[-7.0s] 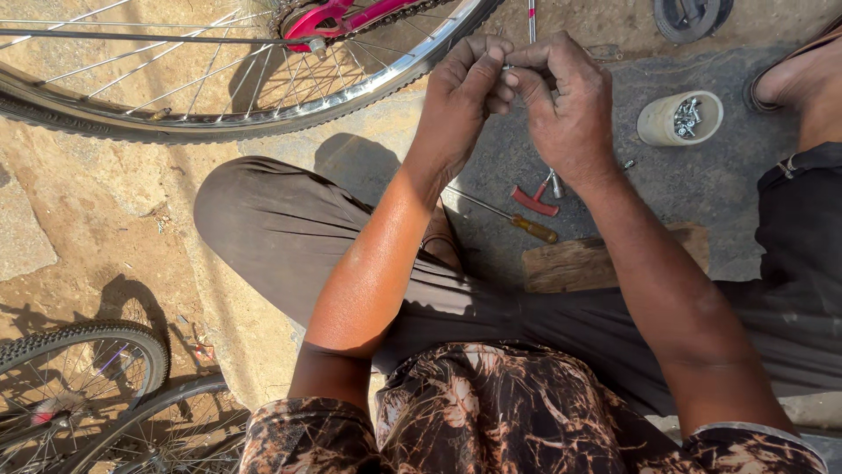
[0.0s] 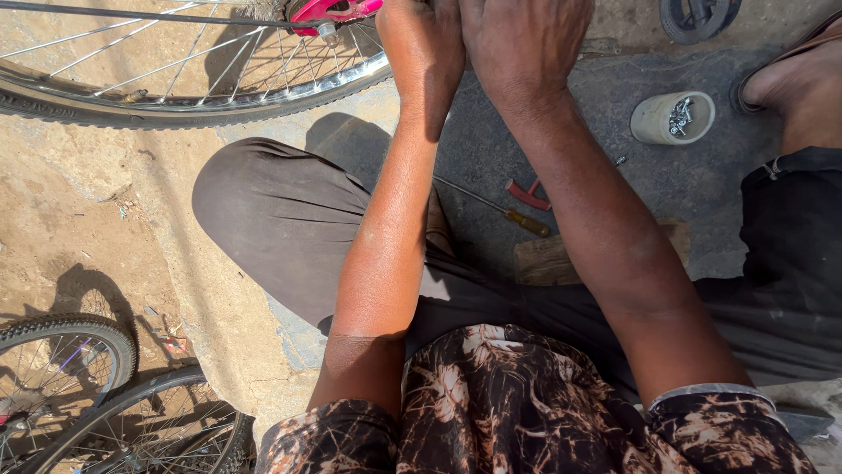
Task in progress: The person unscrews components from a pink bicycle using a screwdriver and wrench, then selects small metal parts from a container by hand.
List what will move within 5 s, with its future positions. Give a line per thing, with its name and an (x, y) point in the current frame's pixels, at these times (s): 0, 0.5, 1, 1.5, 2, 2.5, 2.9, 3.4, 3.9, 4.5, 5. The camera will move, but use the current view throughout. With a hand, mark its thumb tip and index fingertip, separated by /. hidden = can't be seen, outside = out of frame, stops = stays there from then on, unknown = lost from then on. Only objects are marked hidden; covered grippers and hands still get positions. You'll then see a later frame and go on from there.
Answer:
left hand: outside/(443, 2) outside/(445, 3) outside/(442, 12) (441, 2)/(460, 13) outside outside outside outside (491, 10)/outside (482, 1)/outside outside

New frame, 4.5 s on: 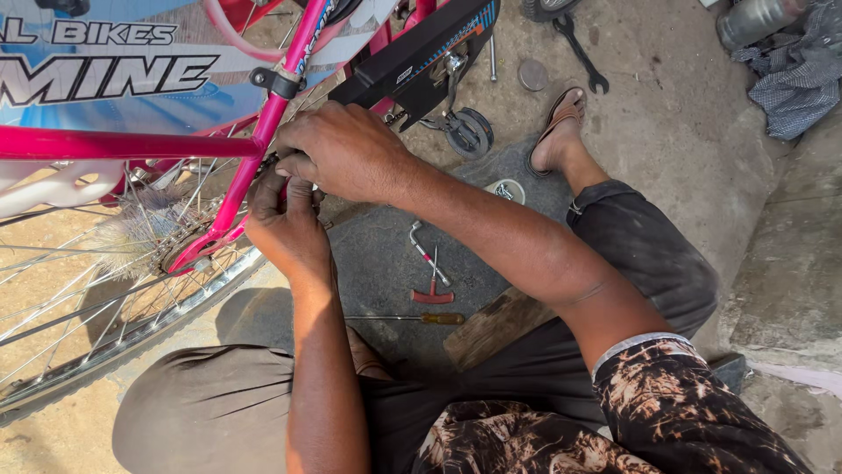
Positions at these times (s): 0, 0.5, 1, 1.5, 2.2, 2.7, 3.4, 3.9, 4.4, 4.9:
yellow-handled screwdriver: (409, 317) (409, 317) (409, 317) (409, 317) (409, 317) (409, 317) (404, 309) (426, 260) (383, 267) (359, 267)
left hand: (301, 165)/(298, 161) (298, 163)/(297, 162) (304, 164)/(301, 165) (304, 170)/(305, 175) (301, 166)/(297, 172) (291, 180)/(275, 161) (291, 161)/(273, 149) (300, 163)/(277, 149) (306, 158)/(279, 149) (307, 160)/(284, 151)
right hand: (283, 168)/(286, 150) (286, 181)/(291, 157) (277, 169)/(285, 143) (273, 170)/(284, 147) (270, 164)/(288, 143) (284, 165)/(300, 152) (428, 313)/(426, 305) (462, 293)/(461, 270) (440, 305)/(428, 275) (427, 314)/(411, 283)

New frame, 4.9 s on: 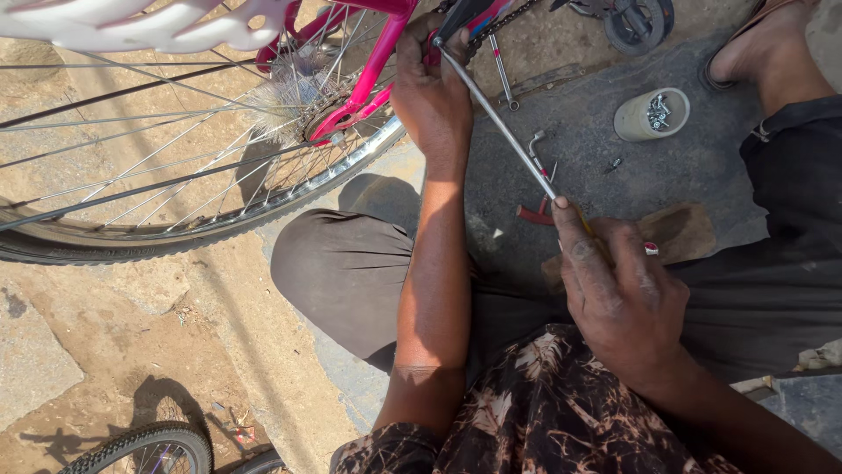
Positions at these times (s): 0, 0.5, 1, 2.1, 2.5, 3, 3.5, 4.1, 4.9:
yellow-handled screwdriver: (534, 171) (543, 174) (551, 165) (558, 163) (563, 155) (559, 164) (555, 157) (560, 150) (557, 159)
small silver screw: (438, 41) (439, 43) (447, 38) (446, 29) (450, 23) hidden hidden hidden hidden
left hand: (460, 35)/(437, 20) (458, 36)/(441, 19) (466, 43)/(448, 18) (467, 37)/(446, 14) (476, 41)/(454, 18) (471, 39)/(456, 21) (466, 45)/(457, 29) (466, 45)/(459, 32) (470, 45)/(465, 38)
right hand: (563, 242)/(561, 204) (585, 237)/(593, 192) (611, 222)/(624, 170) (623, 212)/(604, 168) (615, 211)/(600, 168) (614, 213)/(598, 185) (608, 212)/(600, 166) (607, 196)/(621, 155) (599, 208)/(609, 171)

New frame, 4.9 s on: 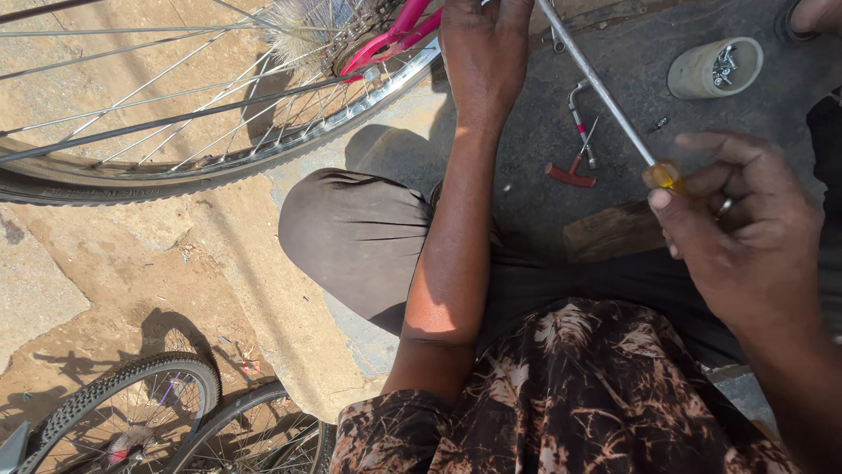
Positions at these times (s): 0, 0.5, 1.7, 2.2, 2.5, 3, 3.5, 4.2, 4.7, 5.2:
yellow-handled screwdriver: (634, 140) (648, 137) (635, 143) (638, 137) (650, 136) (644, 143) (644, 146) (597, 142) (501, 136) (501, 136)
left hand: outside outside outside outside/(506, 0) outside/(513, 5) outside outside/(511, 3) (505, 13)/outside outside outside
right hand: (661, 195)/(680, 153) (666, 191)/(695, 144) (667, 192)/(674, 140) (665, 182)/(681, 136) (670, 176)/(688, 135) (681, 181)/(700, 135) (690, 173)/(701, 133) (603, 169)/(613, 148) outside outside

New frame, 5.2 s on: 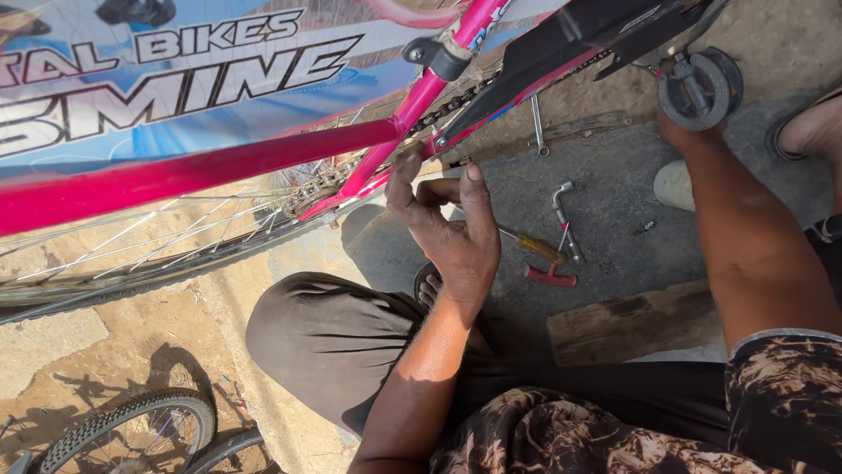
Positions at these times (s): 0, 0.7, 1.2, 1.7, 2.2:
red-handled pliers: hidden (502, 202) (482, 178) (475, 168) (475, 162)
left hand: (473, 171)/(415, 154) (504, 175)/(517, 155) (463, 149)/(495, 132) (471, 148)/(497, 137) (480, 154)/(506, 149)
right hand: (654, 103)/(676, 69) (525, 253)/(519, 220) (521, 227)/(502, 181) (490, 208)/(498, 183) (491, 193)/(506, 171)

